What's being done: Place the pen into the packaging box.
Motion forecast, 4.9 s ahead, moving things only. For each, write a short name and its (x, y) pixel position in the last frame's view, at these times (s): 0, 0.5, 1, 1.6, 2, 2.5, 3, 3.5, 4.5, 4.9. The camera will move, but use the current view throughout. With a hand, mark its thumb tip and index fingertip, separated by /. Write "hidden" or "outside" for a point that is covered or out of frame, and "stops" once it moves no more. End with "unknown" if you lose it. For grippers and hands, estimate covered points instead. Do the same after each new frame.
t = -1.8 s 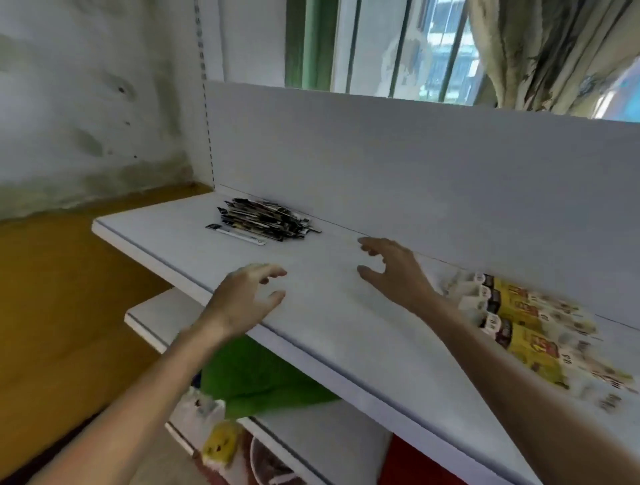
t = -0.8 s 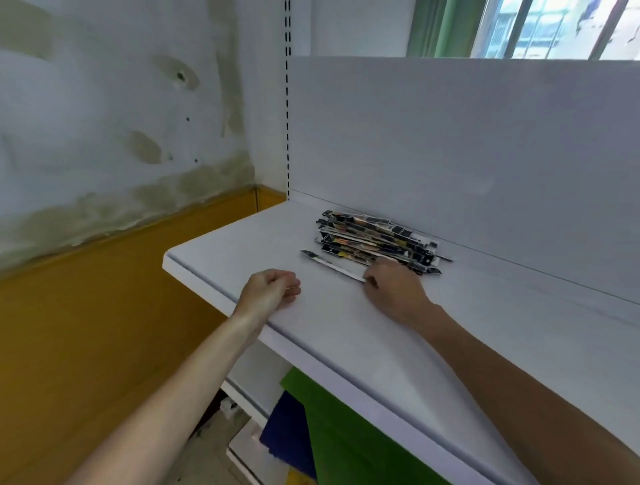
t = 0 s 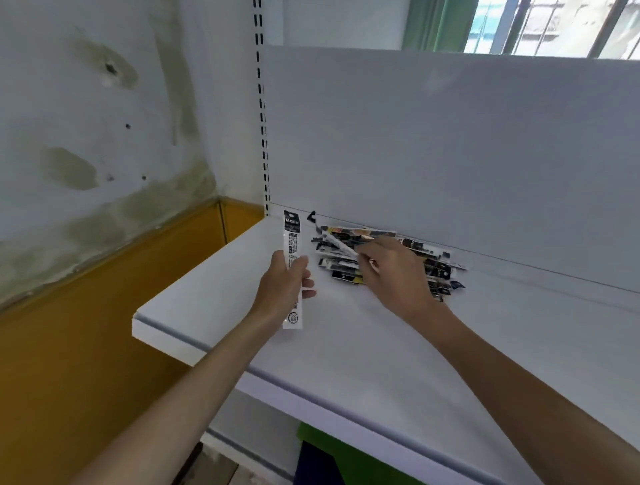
bunch of packaged pen refills: (292, 268) (272, 263) (269, 234) (377, 311) (611, 373) outside outside outside outside outside
left hand: (302, 252)/(300, 251) (272, 244)/(280, 249) (270, 226)/(278, 230) (405, 267)/(421, 300) (618, 374)/(625, 377) outside outside outside outside outside
right hand: (361, 261)/(357, 259) (391, 268)/(388, 269) (363, 252)/(365, 255) (397, 274)/(415, 256) outside unknown

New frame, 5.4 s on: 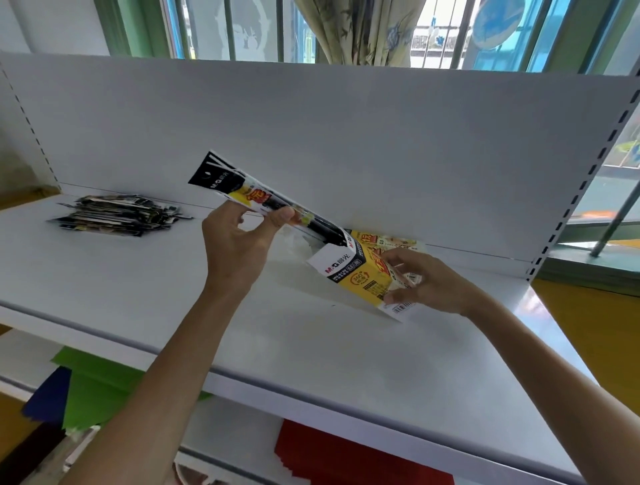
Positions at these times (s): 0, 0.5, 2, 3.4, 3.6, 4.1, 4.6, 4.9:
bunch of packaged pen refills: (274, 204) (278, 210) (191, 152) (487, 139) (483, 129) (463, 121) (425, 144) (387, 164)
yellow and white packaging box: (366, 274) (365, 270) (389, 245) (377, 258) (373, 256) (362, 259) (374, 265) (369, 261)
left hand: (288, 204)/(265, 217) (298, 215)/(297, 210) (211, 145)/(207, 147) (411, 209)/(427, 121) (391, 209)/(396, 179) (364, 232)/(387, 198) (367, 240)/(376, 236) (361, 247)/(375, 204)
right hand: (380, 300)/(375, 260) (378, 297)/(376, 255) (375, 271)/(401, 249) (451, 166)/(459, 168) (447, 157)/(455, 150) (420, 141)/(425, 142) (391, 183)/(397, 189) (374, 168)/(374, 170)

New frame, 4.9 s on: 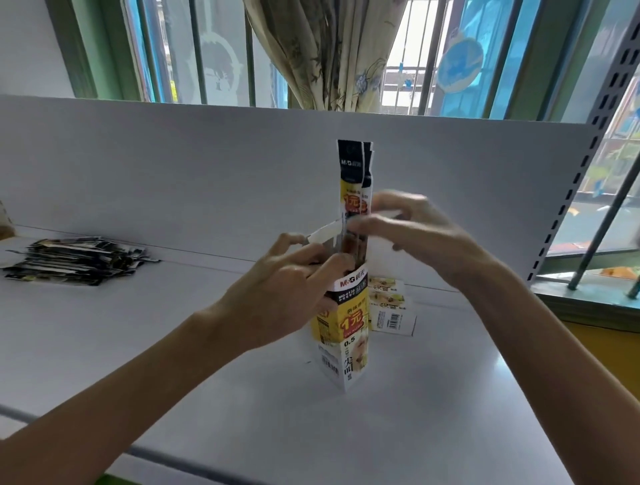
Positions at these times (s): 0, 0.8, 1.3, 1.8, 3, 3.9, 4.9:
bunch of packaged pen refills: (355, 220) (368, 242) hidden hidden hidden hidden hidden
yellow and white packaging box: (342, 323) (352, 321) (337, 316) (338, 345) hidden hidden hidden
left hand: (333, 306)/(346, 261) (349, 294)/(367, 254) (331, 289)/(333, 244) (253, 336)/(239, 309) outside outside outside
right hand: (340, 227)/(344, 223) (355, 240)/(358, 239) (350, 286)/(369, 230) (344, 341)/(328, 306) (24, 257)/(20, 252) (26, 222)/(29, 223) (9, 223)/(11, 226)

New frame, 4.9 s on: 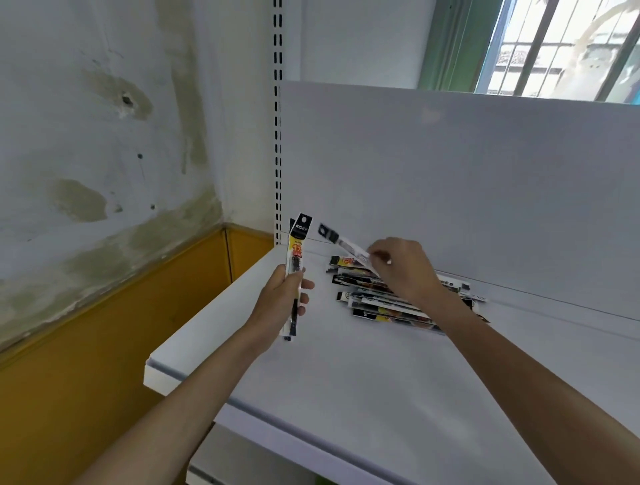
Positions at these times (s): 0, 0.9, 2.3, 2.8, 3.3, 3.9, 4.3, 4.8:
bunch of packaged pen refills: (294, 276) outside outside outside hidden hidden hidden outside
left hand: (300, 269)/(307, 266) outside outside outside outside outside outside outside
right hand: (376, 251)/(367, 253) outside outside outside unknown

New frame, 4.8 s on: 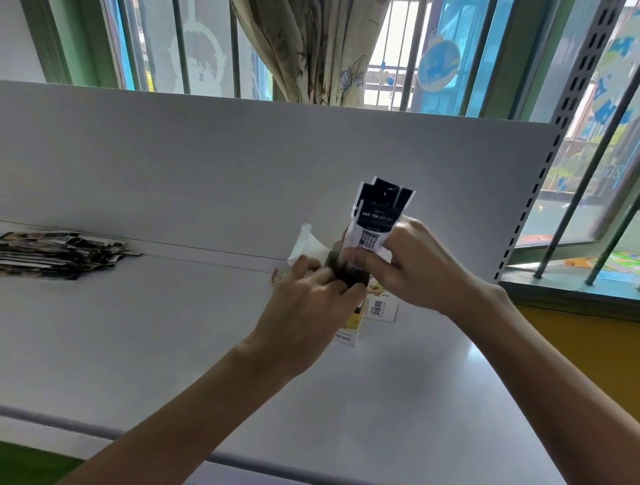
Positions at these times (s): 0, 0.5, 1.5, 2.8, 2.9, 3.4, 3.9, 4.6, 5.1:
yellow and white packaging box: (353, 316) (350, 321) (320, 300) (326, 293) (326, 292) (326, 296) (338, 296) (309, 323) (224, 324)
bunch of packaged pen refills: (368, 235) (378, 237) (333, 226) (344, 232) (341, 237) hidden hidden hidden hidden
left hand: (335, 301)/(345, 305) (334, 290)/(360, 274) (298, 304)/(307, 301) (342, 266)/(339, 262) (341, 267)/(338, 266) (346, 268)/(329, 268) (316, 262)/(304, 270) (248, 301)/(243, 274) outside
right hand: (344, 247)/(343, 245) (342, 247)/(343, 254) (315, 236)/(324, 248) (333, 226)/(342, 211) (338, 223)/(336, 217) (331, 236)/(317, 246) (352, 322)/(348, 274) (314, 313)/(310, 272) outside

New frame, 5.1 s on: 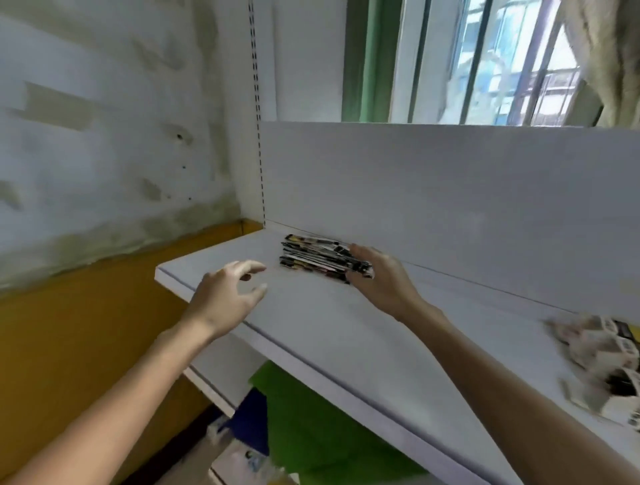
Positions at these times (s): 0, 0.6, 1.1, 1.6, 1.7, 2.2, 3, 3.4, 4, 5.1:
bunch of packaged pen refills: hidden hidden hidden (291, 260) (288, 256) (254, 242) (242, 236) (239, 239) (266, 254) outside
left hand: (266, 279)/(267, 259) (258, 280)/(264, 272) (278, 264)/(283, 252) (263, 243)/(267, 238) (261, 238)/(265, 236) (258, 232)/(261, 234) (251, 224)/(253, 226) (252, 228)/(254, 230) (281, 243)/(279, 249) outside
right hand: (349, 272)/(348, 245) (332, 268)/(332, 255) (307, 275)/(305, 272) (305, 257)/(308, 264) (304, 252)/(305, 257) (270, 238)/(269, 243) (248, 244)/(246, 246) (281, 255)/(279, 254) (293, 241)/(288, 230) outside

